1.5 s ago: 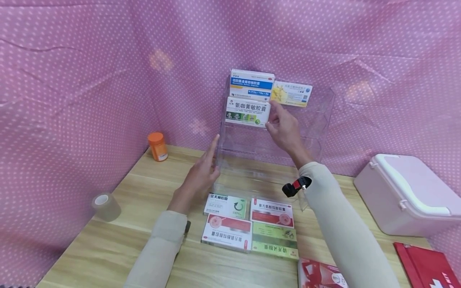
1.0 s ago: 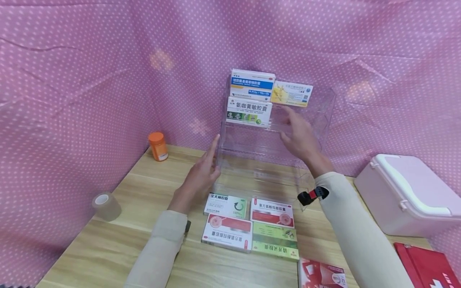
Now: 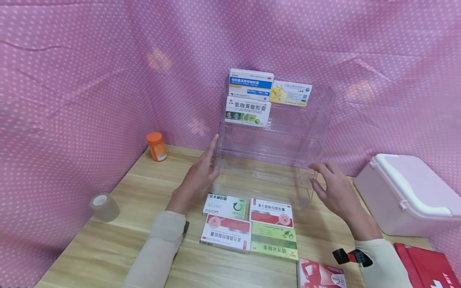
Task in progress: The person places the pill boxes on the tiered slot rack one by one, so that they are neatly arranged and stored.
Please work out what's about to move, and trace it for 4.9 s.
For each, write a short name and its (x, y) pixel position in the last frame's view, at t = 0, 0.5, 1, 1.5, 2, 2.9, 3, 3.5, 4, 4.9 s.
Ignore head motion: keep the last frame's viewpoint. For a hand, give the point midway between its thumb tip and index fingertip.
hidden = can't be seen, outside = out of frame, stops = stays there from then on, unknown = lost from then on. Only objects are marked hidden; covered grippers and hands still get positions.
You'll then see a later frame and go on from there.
red pill box: (322, 274) (322, 274) (322, 274) (322, 274) (320, 274) (318, 256) (318, 256) (318, 255) (317, 251) (317, 250)
right hand: (307, 173) (308, 192) (314, 211) (323, 241) (320, 263) (315, 245) (316, 243) (323, 246) (321, 242) (322, 246)

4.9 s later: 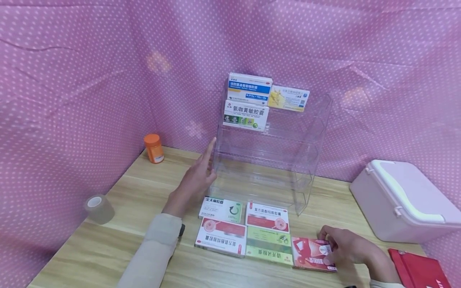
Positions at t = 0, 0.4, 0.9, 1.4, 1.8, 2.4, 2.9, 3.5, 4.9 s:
red pill box: (313, 254) (314, 254) (311, 247) (311, 234) (313, 217) (318, 186) (313, 148) (306, 115) (292, 121)
right hand: (318, 250) (319, 247) (318, 237) (319, 225) (323, 211) (331, 187) (326, 149) (318, 111) (305, 115)

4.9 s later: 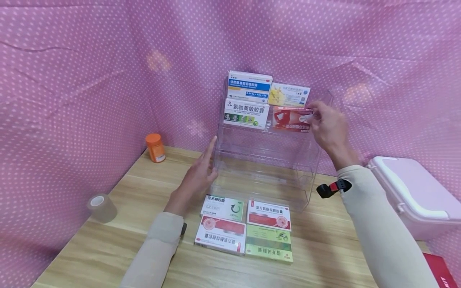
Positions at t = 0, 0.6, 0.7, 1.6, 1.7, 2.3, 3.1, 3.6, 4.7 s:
white pill box with red band: (269, 214) (269, 214) (269, 214) (269, 214) (269, 214) (269, 214) (270, 216) (275, 222) (275, 222)
right hand: (305, 113) (300, 116) (300, 116) (296, 146) (296, 157) (284, 206) (285, 221) (287, 220) (286, 224)

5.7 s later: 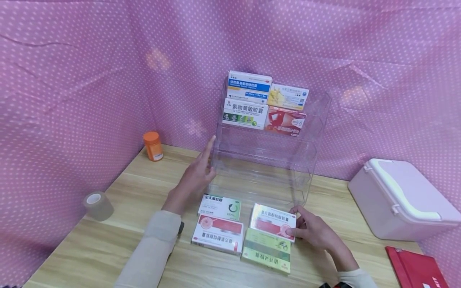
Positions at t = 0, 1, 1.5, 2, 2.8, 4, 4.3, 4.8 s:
white pill box with red band: (273, 222) (272, 220) (272, 217) (271, 213) (271, 188) (267, 138) (264, 136) (255, 137)
right hand: (284, 224) (283, 215) (283, 212) (282, 209) (284, 188) (281, 139) (276, 136) (267, 135)

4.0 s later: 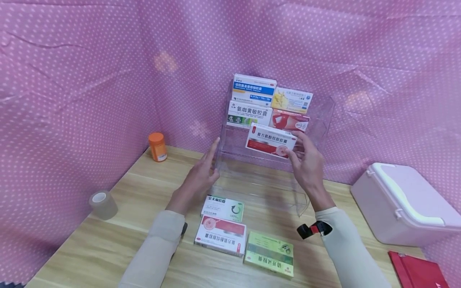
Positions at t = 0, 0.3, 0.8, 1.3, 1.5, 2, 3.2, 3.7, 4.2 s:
white pill box with red band: (271, 141) (268, 139) (258, 139) (254, 142) (251, 142) (245, 140) stops
right hand: (284, 141) (280, 138) (271, 137) (265, 140) (262, 140) (257, 139) (276, 152) (300, 180) (302, 208)

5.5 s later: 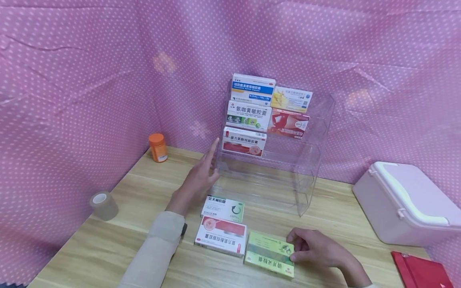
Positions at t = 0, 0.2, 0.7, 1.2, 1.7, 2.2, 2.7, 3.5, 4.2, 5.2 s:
lime green pill box: (269, 254) (270, 254) (271, 252) (271, 251) (270, 252) (271, 252) (271, 252) (271, 254) (270, 258) (268, 238)
right hand: (286, 250) (285, 250) (284, 245) (284, 250) (284, 250) (283, 251) (283, 251) (282, 253) (282, 252) (281, 228)

